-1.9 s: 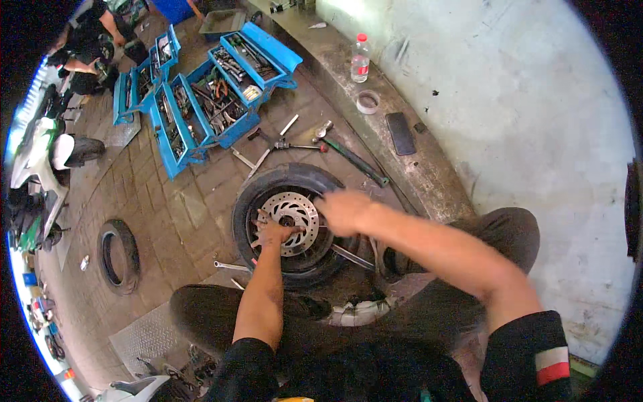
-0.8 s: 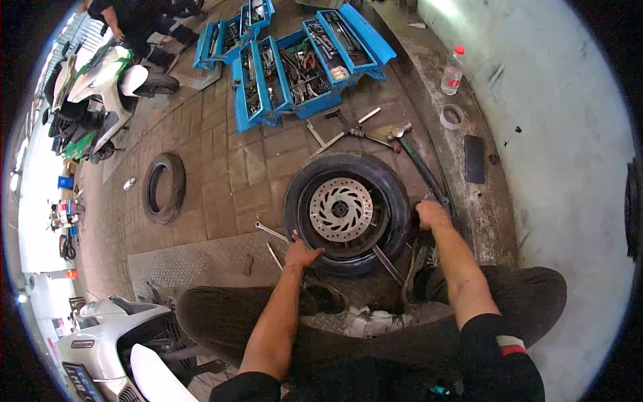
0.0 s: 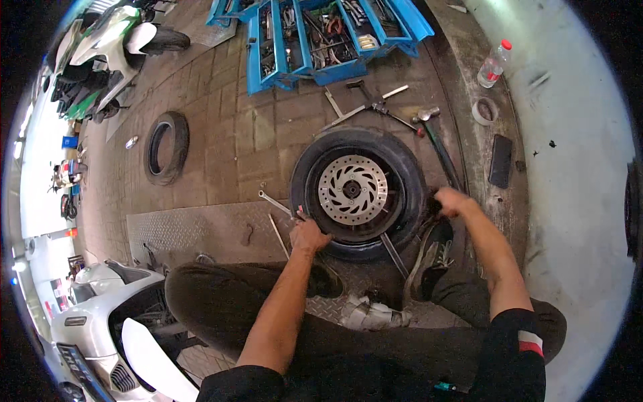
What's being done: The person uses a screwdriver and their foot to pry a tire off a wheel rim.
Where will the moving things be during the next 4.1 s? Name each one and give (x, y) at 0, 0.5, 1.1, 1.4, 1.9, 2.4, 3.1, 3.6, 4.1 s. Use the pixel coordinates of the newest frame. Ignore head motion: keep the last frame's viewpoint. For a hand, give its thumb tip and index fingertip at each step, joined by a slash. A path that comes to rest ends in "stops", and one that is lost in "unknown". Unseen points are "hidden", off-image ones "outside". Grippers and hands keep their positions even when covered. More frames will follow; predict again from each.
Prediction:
wheel with black tire and brake disc: (358, 194) (359, 194) (351, 199) (340, 196) (342, 193) (334, 190) (326, 181) (325, 191) (326, 198)
screwdriver with yellow and black handle: (434, 208) (452, 197) (373, 214) (358, 216) (349, 225) (325, 218) (273, 230) (292, 208) (299, 199)
left hand: (332, 236)/(298, 218) (337, 233)/(307, 221) (327, 224)/(296, 213) (326, 222)/(290, 218) (329, 225)/(293, 219) (299, 222)/(296, 230) (301, 229)/(296, 236) (308, 232)/(297, 242) (410, 267)/(401, 260)
right hand: (443, 210)/(439, 201) (472, 187)/(466, 179) (406, 238)/(405, 213) (376, 230)/(381, 212) (359, 235)/(360, 219) (334, 223)/(327, 211) (266, 233)/(271, 226) (279, 206)/(289, 206) (284, 192)/(291, 191)

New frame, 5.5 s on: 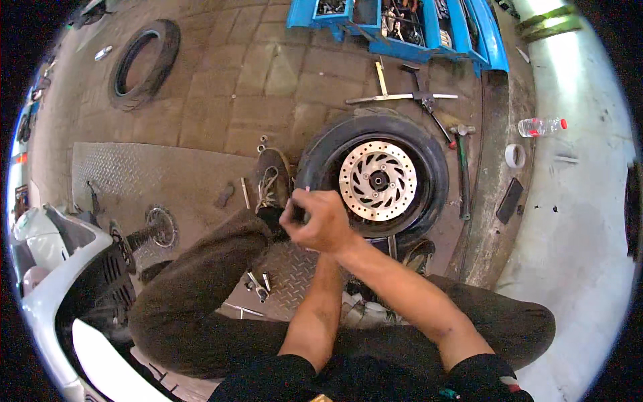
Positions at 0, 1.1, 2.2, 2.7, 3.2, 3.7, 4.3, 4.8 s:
wheel with black tire and brake disc: (374, 183) (380, 170) (376, 183) (369, 173) (360, 161) (383, 164) (380, 162) (360, 160)
screwdriver with yellow and black handle: (299, 214) (292, 145) (376, 186) (375, 172) (353, 158) (293, 109) (300, 104) hidden
left hand: (329, 220)/(321, 220) (304, 216)/(303, 232) (289, 180)/(298, 190) (292, 182)/(298, 191) (292, 189)/(289, 195) (287, 185)/(286, 189) (299, 150)/(290, 151) (297, 149)/(287, 153)
right hand: (285, 212)/(297, 208) (264, 142)/(275, 109) (387, 197)/(393, 187) (390, 182)/(389, 172) (341, 146)/(349, 155) (287, 103)/(298, 109) (298, 99)/(306, 105) (338, 89)/(346, 89)

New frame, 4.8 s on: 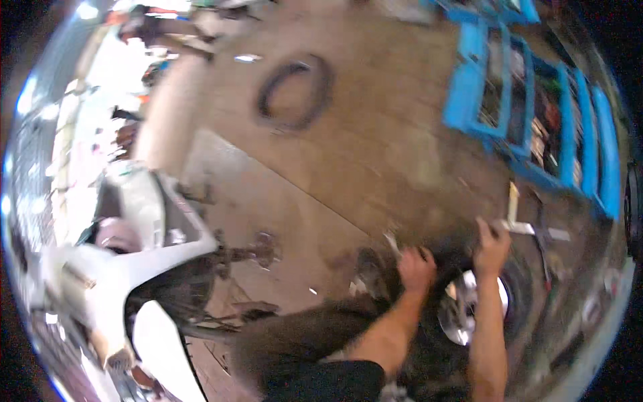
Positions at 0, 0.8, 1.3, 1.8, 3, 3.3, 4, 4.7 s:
screwdriver with yellow and black handle: hidden hidden (502, 241) (487, 314) (505, 282) (509, 219) (488, 287) (447, 280)
left hand: (424, 249)/(414, 248) (433, 254)/(424, 249) (430, 252)/(420, 247) (428, 248)/(418, 242) (430, 249)/(421, 243) (430, 250)/(419, 243) (469, 233)/(454, 235) (463, 229)/(448, 230)
right hand: (476, 219)/(483, 217) (482, 247)/(492, 252) (511, 256)/(534, 242) (480, 338)/(494, 333) (518, 274)/(521, 270) (499, 202)/(505, 206) (486, 301)/(501, 277) (420, 296)/(442, 295)

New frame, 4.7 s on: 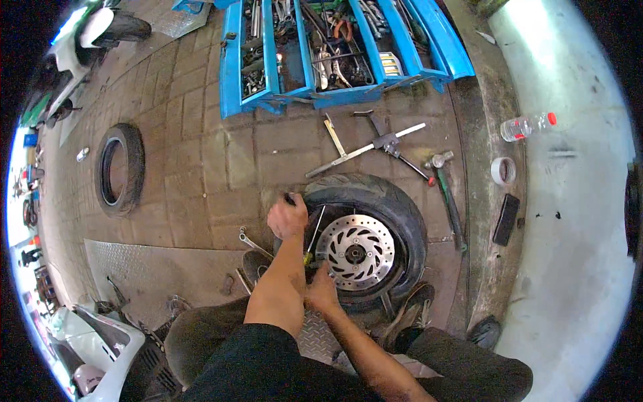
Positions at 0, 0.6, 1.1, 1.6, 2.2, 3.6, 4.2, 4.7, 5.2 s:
screwdriver with yellow and black handle: (311, 246) (323, 278) (369, 260) (361, 254) (355, 239) (337, 150) (337, 151) (404, 202) (404, 246)
left hand: (296, 194)/(286, 203) (298, 192)/(286, 202) (299, 193)/(288, 201) (299, 193)/(289, 202) (299, 195)/(291, 203) (306, 194)/(292, 197) (300, 200)/(285, 196) (328, 169)/(314, 175) (322, 167)/(307, 174)
right hand: (295, 276)/(318, 260) (313, 316)/(334, 286) (365, 289)/(382, 270) (361, 275)/(375, 261) (378, 254)/(368, 258) (306, 90)/(324, 93) (308, 85)/(323, 81) (447, 150)/(441, 166) (440, 246)/(433, 243)

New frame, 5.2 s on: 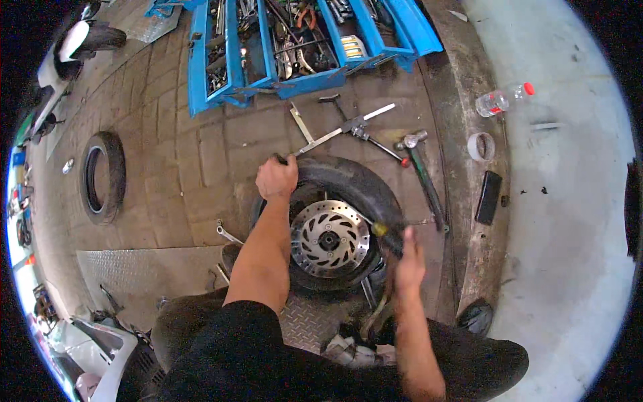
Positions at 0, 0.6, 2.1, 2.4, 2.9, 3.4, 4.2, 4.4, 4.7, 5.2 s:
screwdriver with yellow and black handle: (376, 228) (354, 250) (361, 237) (360, 233) (364, 222) (363, 198) (354, 176) (352, 175) (352, 170) (352, 138)
left hand: (291, 156)/(278, 165) (294, 157)/(282, 166) (294, 161)/(282, 169) (296, 166)/(283, 171) (301, 171)/(285, 172) (301, 167)/(284, 170) (301, 163)/(287, 167) (300, 162)/(286, 166) stops
right hand: (412, 225)/(407, 224) (349, 275)/(369, 259) (379, 249)/(375, 244) (380, 241)/(375, 242) (370, 203)/(379, 211) (352, 171)/(363, 175) (343, 144)/(357, 142) (341, 132)/(354, 137) (343, 124)/(355, 128) (331, 87)/(346, 89)

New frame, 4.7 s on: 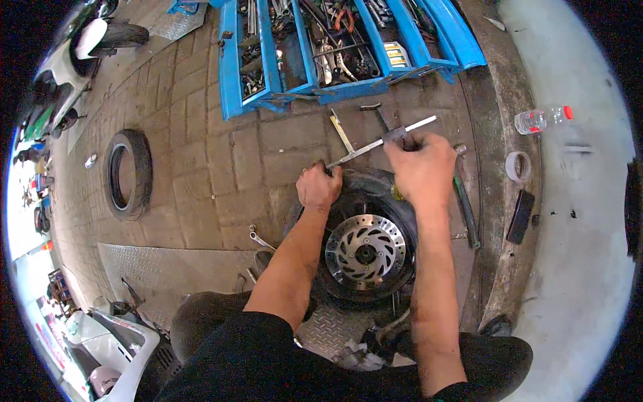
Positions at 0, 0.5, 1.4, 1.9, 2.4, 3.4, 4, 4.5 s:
wheel with black tire and brake disc: (362, 244) (360, 237) (360, 238) (365, 261) (374, 277) (376, 278) (373, 264) (374, 265)
screwdriver with yellow and black handle: (398, 186) (398, 152) (365, 155) (432, 210) (424, 318) hidden (418, 264) (403, 280)
left hand: (338, 168)/(322, 171) (338, 165)/(321, 166) (315, 192)/(298, 196) (332, 249)/(306, 218) (354, 273)/(310, 235) (337, 279)/(304, 249) (335, 264)/(293, 234) (335, 264)/(296, 236)
right hand: (395, 140)/(405, 144) (380, 97)/(394, 99) (355, 99)/(359, 92) (431, 150)/(449, 122) (460, 294)/(478, 242) (375, 251)/(369, 216) (435, 264)/(436, 262) (409, 282)/(409, 271)

